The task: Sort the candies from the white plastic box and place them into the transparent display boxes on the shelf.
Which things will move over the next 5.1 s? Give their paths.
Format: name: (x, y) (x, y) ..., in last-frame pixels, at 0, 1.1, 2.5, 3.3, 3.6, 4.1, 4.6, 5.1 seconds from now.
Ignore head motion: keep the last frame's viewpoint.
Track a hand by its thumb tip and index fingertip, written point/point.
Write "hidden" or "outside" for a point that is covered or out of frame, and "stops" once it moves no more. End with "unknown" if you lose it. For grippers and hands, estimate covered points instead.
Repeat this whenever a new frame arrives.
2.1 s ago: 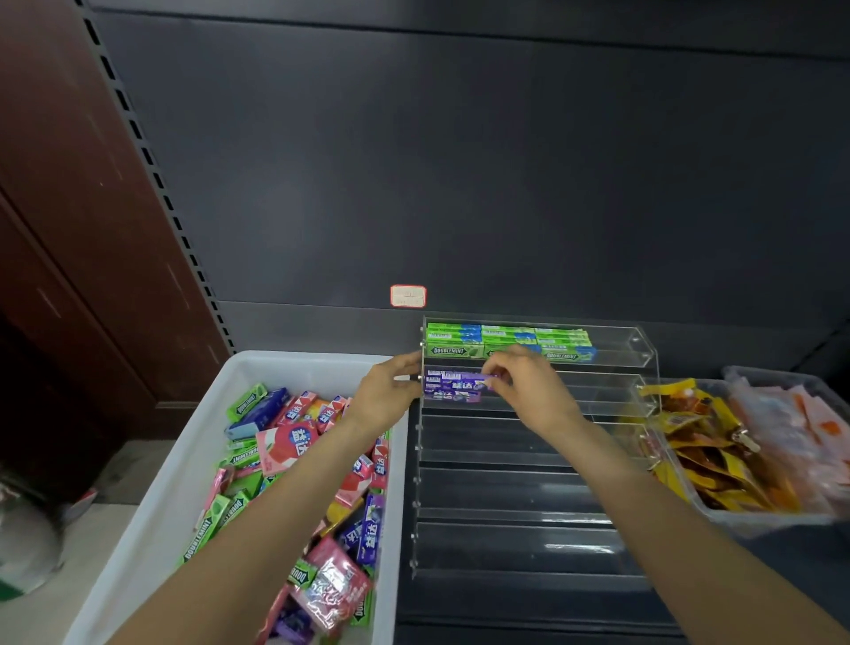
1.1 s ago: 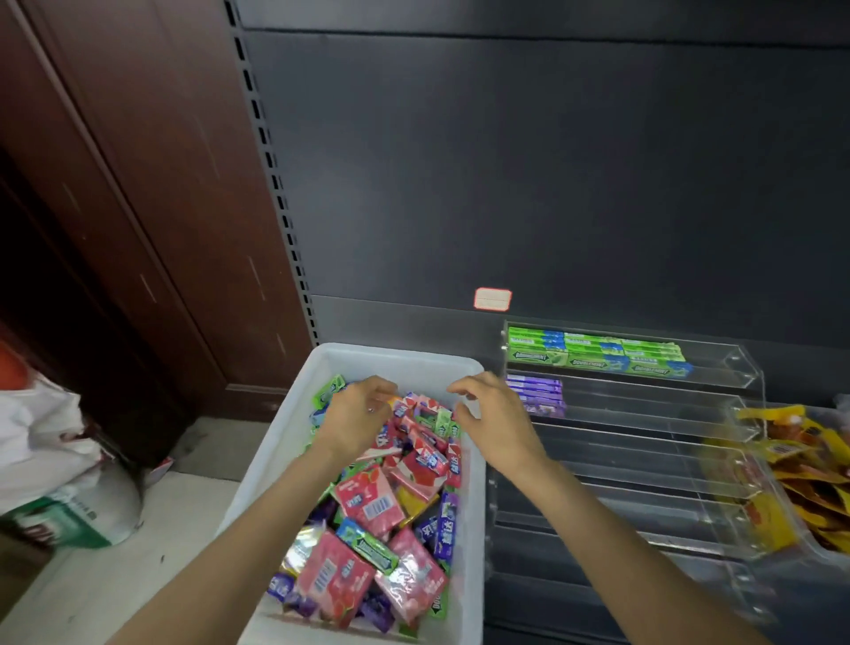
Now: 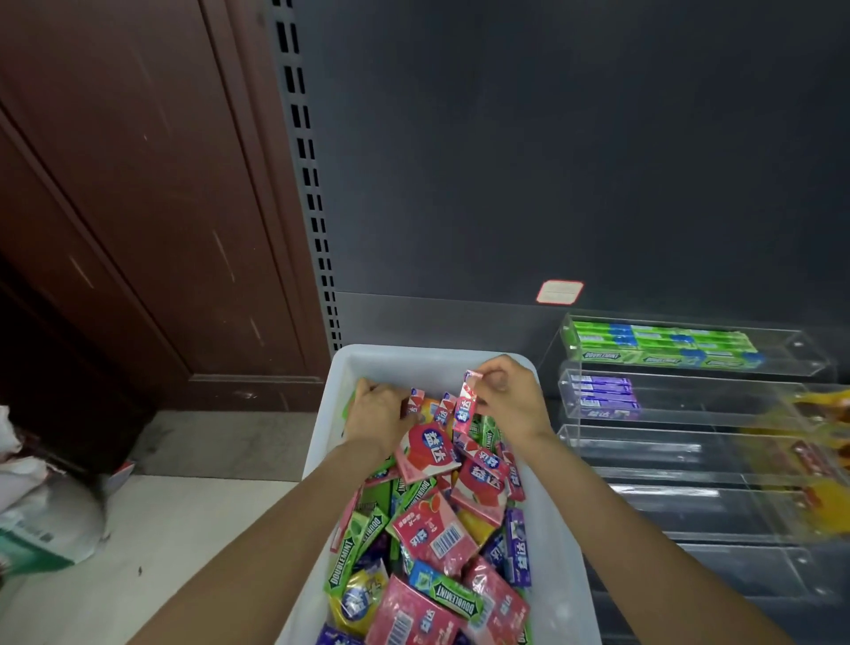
slim pink gum pack: (466, 400) (630, 421) hidden hidden (603, 437) stops
slim pink gum pack: (416, 402) (531, 387) (620, 442) (599, 443) (594, 450) (604, 448) stops
left hand: (422, 408)/(410, 396) (533, 399)/(530, 370) (628, 453)/(616, 427) (590, 441)/(588, 392) (593, 441)/(588, 391) (429, 435)/(430, 407) (421, 435)/(412, 392) (428, 431)/(415, 393)
right hand: (467, 377)/(472, 377) (648, 420)/(654, 408) (639, 435)/(625, 419) (627, 449)/(628, 436) (621, 446)/(616, 435) (523, 430)/(511, 418) (454, 419)/(458, 403) (462, 409)/(463, 410)

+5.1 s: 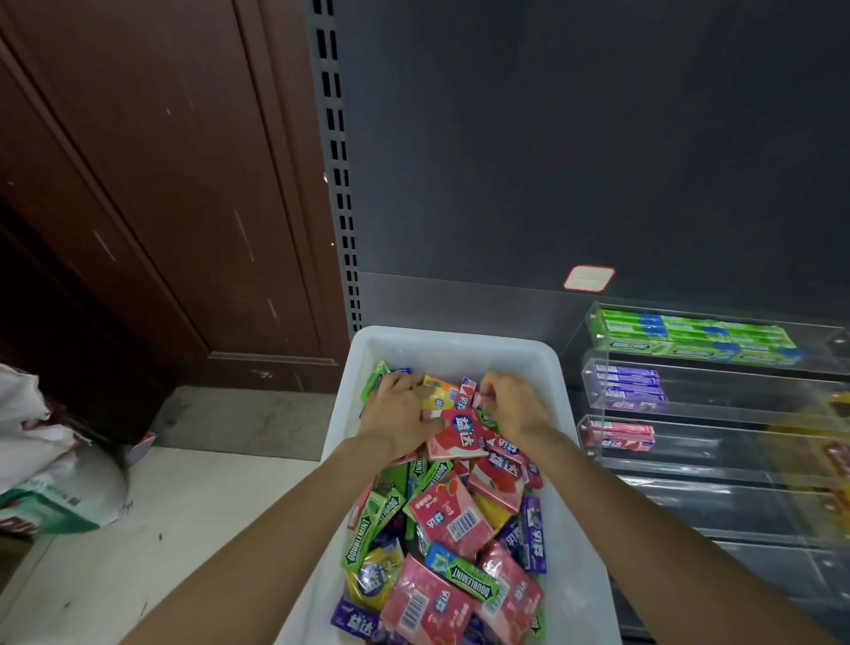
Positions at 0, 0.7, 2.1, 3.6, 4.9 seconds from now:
slim pink gum pack: (466, 395) (513, 366) (637, 443) hidden (625, 444)
slim pink gum pack: hidden (467, 391) (589, 406) (627, 451) (628, 459)
left hand: (446, 415)/(434, 377) (472, 394)/(465, 387) (608, 410)/(601, 388) (610, 452)/(596, 400) (428, 457)/(405, 396)
right hand: (481, 395)/(482, 396) (526, 353)/(522, 345) (660, 448)/(667, 440) (677, 453)/(666, 437) (487, 453)/(486, 444)

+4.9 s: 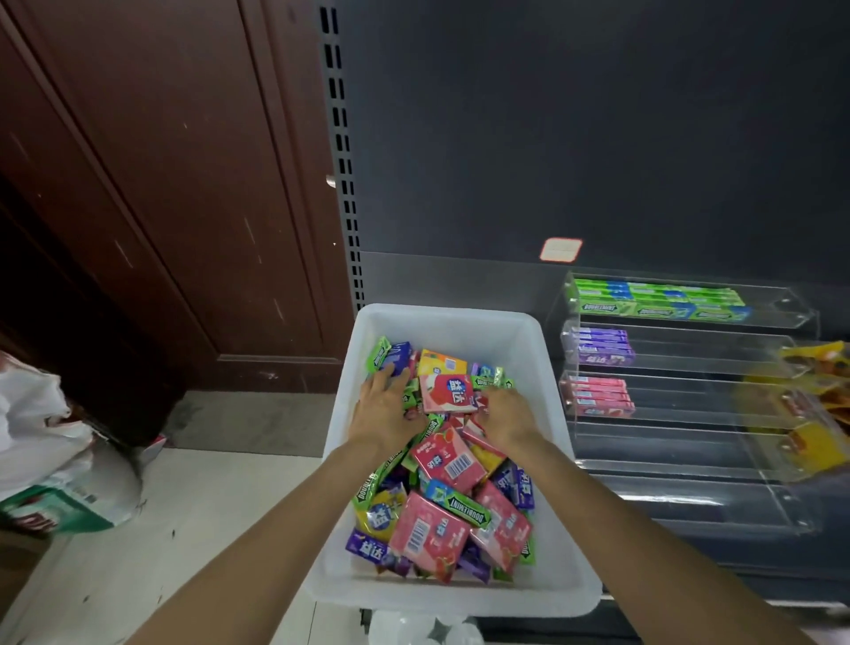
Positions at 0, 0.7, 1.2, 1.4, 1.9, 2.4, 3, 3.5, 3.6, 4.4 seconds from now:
slim pink gum pack: hidden (581, 384) (609, 392) (630, 396) (691, 384) (655, 385) stops
slim pink gum pack: hidden (519, 418) (518, 405) (539, 378) (632, 365) (644, 363) (681, 382) (669, 392) (661, 395) (658, 398)
left hand: (427, 410)/(405, 361) (512, 430)/(510, 390) (531, 425)/(520, 378) (547, 399)/(539, 348) (634, 383)/(631, 327) (641, 387)/(639, 351) (676, 391)/(687, 366) (640, 409)/(632, 368) (636, 411)/(630, 370) (534, 408)/(522, 380)
right hand: (479, 410)/(478, 403) (564, 386)/(581, 362) (600, 386)/(617, 371) (624, 389)/(641, 382) (689, 386)/(708, 377) (682, 385)/(678, 373) (698, 382)/(690, 343) (690, 391)/(687, 383) (684, 393)/(681, 384) (606, 392)/(592, 380)

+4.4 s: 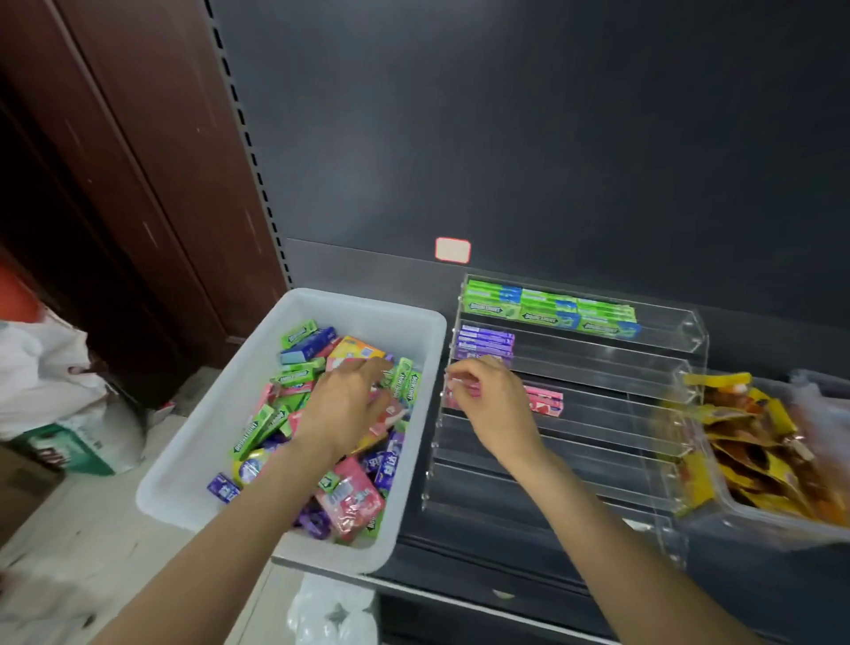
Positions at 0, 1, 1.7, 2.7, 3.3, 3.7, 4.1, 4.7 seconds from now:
slim pink gum pack: (262, 404) (262, 404) (270, 371) (278, 338) (495, 347) (558, 355) (534, 349) (519, 363)
slim pink gum pack: hidden hidden hidden (317, 362) (553, 380) (628, 394) (556, 398) (532, 406)
left hand: (388, 388)/(388, 363) (238, 378)/(243, 339) (256, 375)/(263, 369) (263, 345)/(270, 344) (485, 359)/(489, 352) (557, 367)/(555, 357) (534, 359)/(532, 351) (518, 377)/(512, 361)
right hand: (452, 381)/(445, 370) (269, 397)/(281, 364) (264, 363)/(266, 359) (337, 375)/(325, 358) (559, 388)/(563, 388) (618, 390)/(626, 364) (565, 399)/(568, 391) (551, 405)/(552, 401)

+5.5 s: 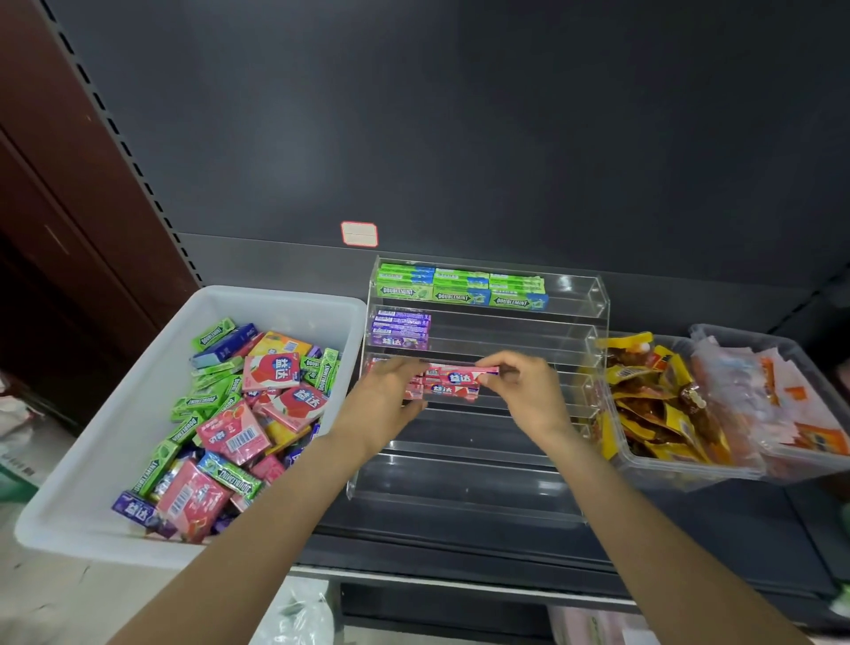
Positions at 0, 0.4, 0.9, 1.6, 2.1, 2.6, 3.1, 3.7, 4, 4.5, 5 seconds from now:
slim pink gum pack: (462, 374) (451, 391) stops
green and blue Doublemint gum pack: (231, 476) (231, 476) (231, 476) (231, 476) (208, 453) (185, 430) (162, 406) (109, 392) (99, 381) (251, 329) (378, 370)
green Doublemint gum pack: hidden hidden hidden hidden (151, 439) (151, 439) (151, 439) (159, 437) (155, 424) (309, 358) (441, 412)
left hand: (424, 397)/(427, 357) (415, 413)/(422, 363) (418, 409)/(424, 363) (197, 398)/(199, 371) (94, 431)/(112, 383) (92, 429)/(107, 382) (114, 417)/(133, 376) (79, 400)/(97, 392) (73, 392)/(90, 385) (235, 341)/(236, 337) (367, 383)/(368, 373)
right hand: (482, 374)/(476, 364) (469, 387)/(462, 372) (477, 387)/(467, 378) (273, 397)/(267, 384) (172, 440)/(193, 394) (220, 457)/(231, 419) (177, 411)/(179, 396) (186, 432)/(186, 402) (185, 422)/(186, 415) (345, 370)/(335, 357) (462, 419)/(454, 406)

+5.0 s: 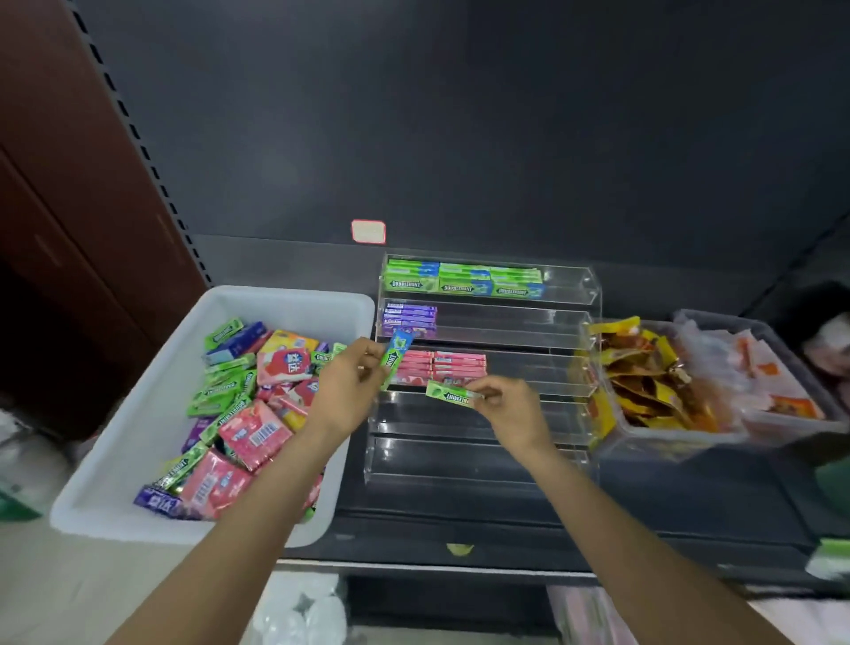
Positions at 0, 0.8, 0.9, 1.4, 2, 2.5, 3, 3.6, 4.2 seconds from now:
green and blue Doublemint gum pack: (394, 355) (365, 372) (365, 375) (370, 379) (413, 404) (405, 405) (391, 409) stops
green Doublemint gum pack: (453, 394) (405, 401) (403, 402) (401, 402) (392, 399) stops
left hand: (384, 367)/(385, 358) (355, 377)/(355, 365) (353, 380)/(353, 368) (359, 382)/(363, 368) (357, 395)/(355, 357) (358, 391)/(352, 354) (330, 390)/(329, 365) (128, 375)/(136, 348) (153, 349)/(169, 329)
right hand: (472, 400)/(464, 388) (438, 403)/(429, 394) (432, 402)/(425, 392) (424, 404)/(423, 393) (431, 407)/(431, 399) (421, 407)/(428, 404) (386, 395)/(387, 378) (216, 383)/(224, 361) (213, 373)/(221, 355)

